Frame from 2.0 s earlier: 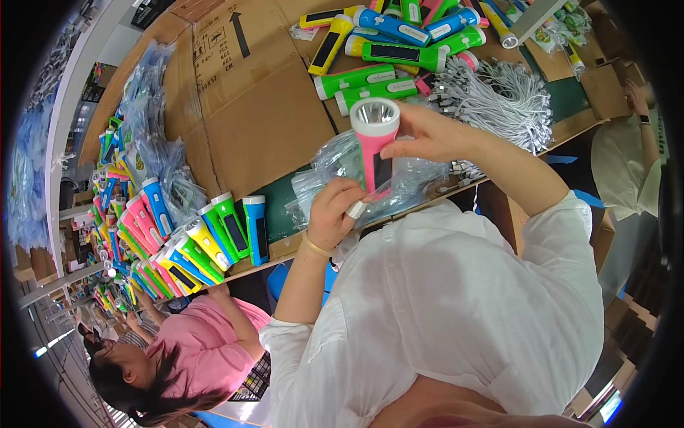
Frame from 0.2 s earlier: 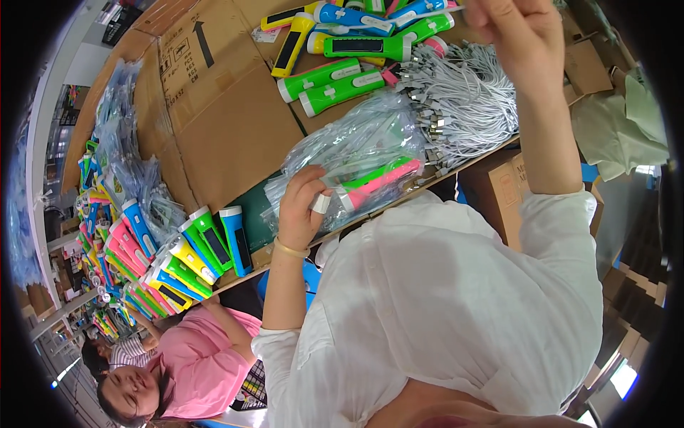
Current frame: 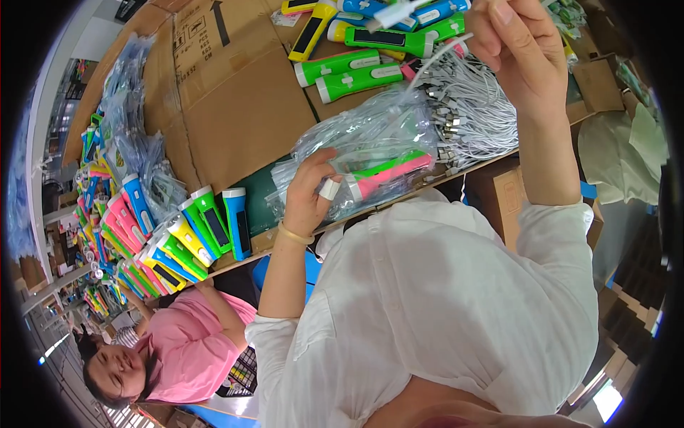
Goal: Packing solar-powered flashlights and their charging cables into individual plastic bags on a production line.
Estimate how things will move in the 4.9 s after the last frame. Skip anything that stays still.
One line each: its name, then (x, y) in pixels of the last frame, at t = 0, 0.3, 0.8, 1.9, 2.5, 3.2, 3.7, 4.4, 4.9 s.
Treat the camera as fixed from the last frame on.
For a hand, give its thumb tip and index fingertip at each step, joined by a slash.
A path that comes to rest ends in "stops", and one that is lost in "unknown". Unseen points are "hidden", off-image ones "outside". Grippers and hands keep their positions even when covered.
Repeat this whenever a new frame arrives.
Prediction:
pink and green flashlight: (389, 174) (389, 174) (389, 174) (372, 176) (396, 26) (492, 23) (555, 37) hidden hidden
clear plastic bag: (379, 167) (378, 168) (362, 175) (361, 176) (403, 17) (500, 18) (558, 32) hidden hidden
white charging cable: (454, 41) (419, 95) (373, 145) (381, 173) (398, 15) hidden hidden hidden hidden
yellow and green flashlight: (360, 81) (360, 81) (360, 81) (360, 81) (360, 81) (360, 81) (360, 81) (360, 81) (346, 54)
clear plastic bag: hidden hidden hidden hidden hidden (377, 148) (357, 158) (373, 151) (369, 154)
left hand: (339, 178)/(332, 172) (340, 181)/(332, 175) (327, 187)/(318, 181) (314, 186)/(311, 182) (344, 168)/(340, 152) (360, 147)/(361, 136) (330, 167)/(327, 157) (341, 173)/(341, 165) (363, 192)/(367, 187)
right hand: (570, 43)/(553, 32) (449, 94)/(440, 95) (390, 160)/(393, 155) (389, 161)/(388, 154) (436, 28)/(432, 25) (379, 142)/(371, 128) (374, 143)/(360, 137) (385, 127)/(386, 117) (365, 72)/(355, 41)

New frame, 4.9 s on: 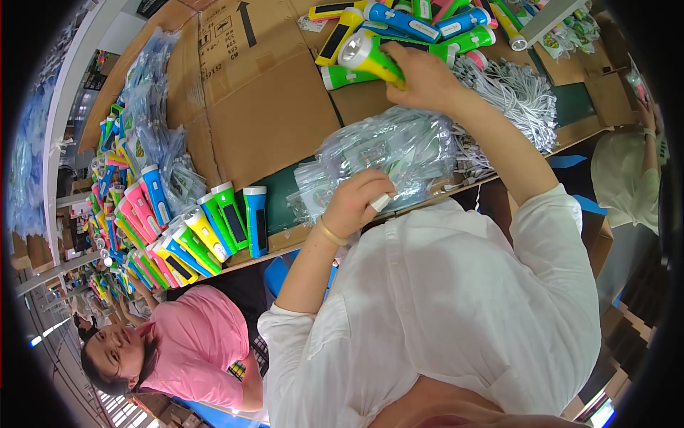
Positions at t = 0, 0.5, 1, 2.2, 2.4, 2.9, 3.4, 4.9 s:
yellow and green flashlight: (376, 62) (395, 136) (403, 110) (393, 79) (390, 93) stops
clear plastic bag: (393, 160) (373, 165) (372, 177) (374, 178) (389, 170) (361, 149) (357, 151) (367, 168)
left hand: (385, 197)/(389, 192) (379, 194)/(382, 187) (348, 193)/(341, 189) (345, 204)/(335, 216) (361, 206)/(357, 218) (361, 193)/(372, 205) (343, 195)/(355, 206) (359, 205)/(359, 218)
right hand: (393, 81)/(385, 50) (410, 157)/(395, 122) (415, 131)/(400, 87) (393, 87)/(398, 62) (395, 98)/(395, 77) (380, 218)/(374, 175) (400, 190)/(387, 171) (405, 200)/(396, 195)

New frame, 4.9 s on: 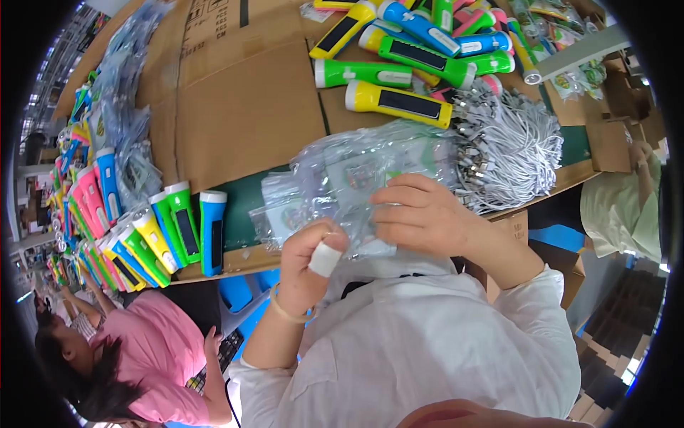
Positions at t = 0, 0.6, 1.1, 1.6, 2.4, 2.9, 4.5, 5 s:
yellow and green flashlight: (399, 104) (399, 104) (386, 101) (369, 161) (387, 210) stops
clear plastic bag: (353, 193) (351, 185) (368, 191) (339, 202) (384, 195) (386, 194) (381, 198) (381, 202)
white charging cable: hidden hidden hidden hidden hidden (508, 125) (489, 71) (445, 161)
left hand: (337, 237)/(335, 253) (355, 267)/(339, 263) (340, 257)/(338, 249) (333, 256)/(343, 246) (331, 212)/(327, 206) (334, 213)/(329, 209) (340, 224)/(338, 214) (347, 227)/(345, 217)
right hand: (393, 237)/(385, 231) (375, 240)/(357, 228) (394, 110)/(395, 89) (368, 203)/(355, 153) (499, 126)/(499, 114) (513, 123)/(510, 116) (560, 99)/(551, 101) (460, 175)/(467, 169)

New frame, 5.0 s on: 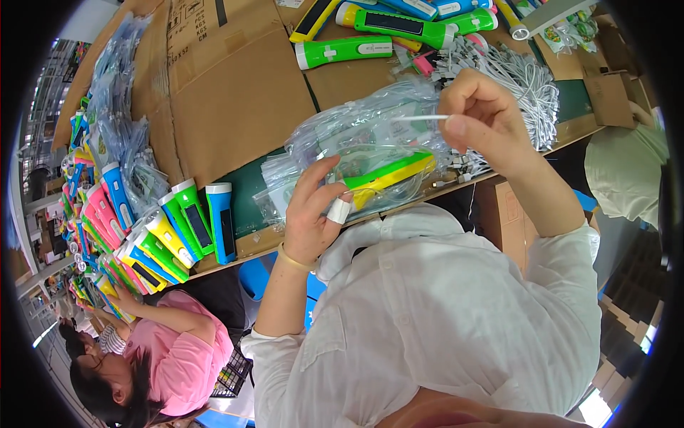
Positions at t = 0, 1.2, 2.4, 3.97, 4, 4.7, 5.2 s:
clear plastic bag: (378, 169) (364, 179) hidden hidden hidden hidden hidden
blue and green flashlight: (512, 1) (512, 1) (512, 1) (512, 1) (512, 1) outside outside
clear plastic bag: hidden hidden hidden (367, 154) (371, 152) (384, 153) (393, 146)
left hand: (348, 197)/(345, 187) (329, 197)/(327, 188) (352, 131)/(350, 123) (326, 173)/(322, 163) (334, 175)/(332, 165) (369, 214)/(378, 204) (380, 209)/(387, 198)
right hand: (446, 130)/(454, 123) (346, 202)/(342, 181) (418, 29)/(408, 11) (366, 167)/(362, 157) (366, 169)/(364, 158) outside outside

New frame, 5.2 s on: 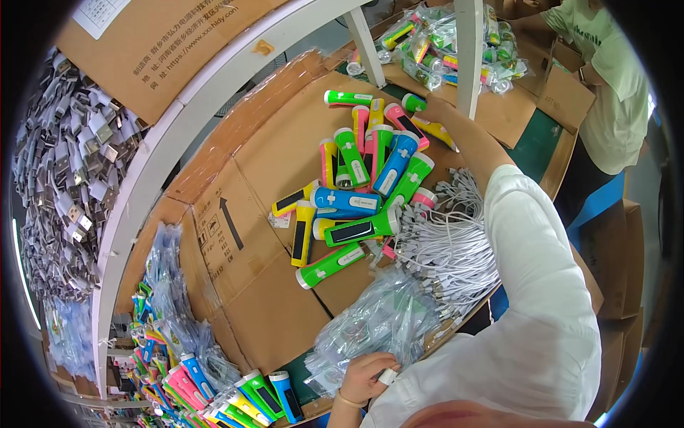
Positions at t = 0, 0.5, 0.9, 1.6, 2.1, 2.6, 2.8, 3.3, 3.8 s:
blue and green flashlight: (418, 105) (415, 131) (363, 309) (373, 329) (365, 355) (394, 362) stops
clear plastic bag: (390, 324) (386, 334) (378, 343) (384, 354) (386, 365) (391, 338) stops
white charging cable: hidden hidden hidden hidden hidden hidden hidden (411, 213) (377, 325)
left hand: (394, 371)/(395, 364) (385, 375)/(388, 368) (383, 372)/(383, 366) (391, 367)/(387, 363) (372, 368)/(360, 368) (370, 358)/(363, 357) (369, 357)/(362, 356) (359, 360)/(354, 358) (359, 363)/(355, 361)
right hand: (415, 118)/(428, 102) (407, 114)/(409, 122) (374, 322)/(351, 289) (382, 333)/(365, 307) (391, 352)/(366, 334) (408, 308)/(386, 306) (457, 229)/(429, 231) (425, 212)/(430, 225) (373, 315)/(391, 322)

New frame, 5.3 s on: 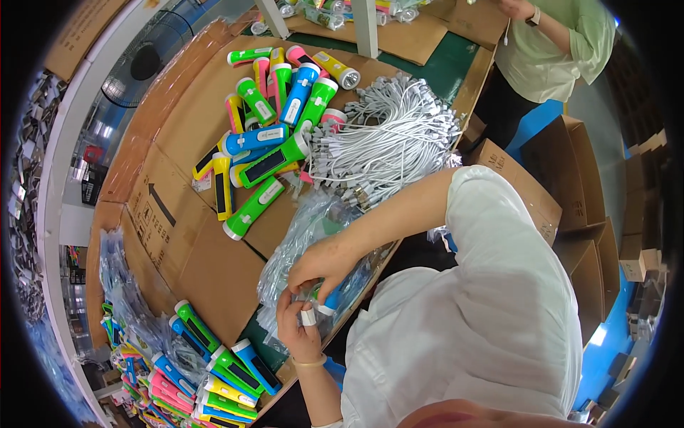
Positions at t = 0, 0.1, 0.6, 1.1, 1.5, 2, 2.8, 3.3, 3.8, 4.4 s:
blue and green flashlight: (333, 294) (333, 294) (333, 294) (333, 294) (308, 299) (285, 264) (264, 245) (274, 248) (226, 285) (226, 285)
clear plastic bag: (321, 285) (322, 290) (325, 289) (327, 295) (311, 298) (277, 263) (255, 241) (264, 239) (223, 281) (223, 281)
empty clear plastic bag: hidden hidden hidden (431, 235) (431, 235) (431, 235) (429, 241) (287, 332) (251, 348) (266, 326)
left hand: (307, 305)/(300, 300) (307, 308)/(301, 304) (301, 318)/(289, 314) (310, 315)/(305, 308) (273, 333)/(272, 331) (403, 295)/(398, 271) (405, 281)/(427, 258) (285, 351)/(282, 353) (265, 364)/(259, 363) (285, 336)/(270, 334)
right hand: (324, 304)/(300, 293) (318, 307)/(293, 296) (319, 309)/(289, 290) (320, 309)/(309, 300) (311, 275)/(314, 264) (278, 256)/(283, 248) (258, 230)/(264, 221) (257, 234)/(251, 222) (261, 322)/(264, 316) (274, 331)/(253, 327)

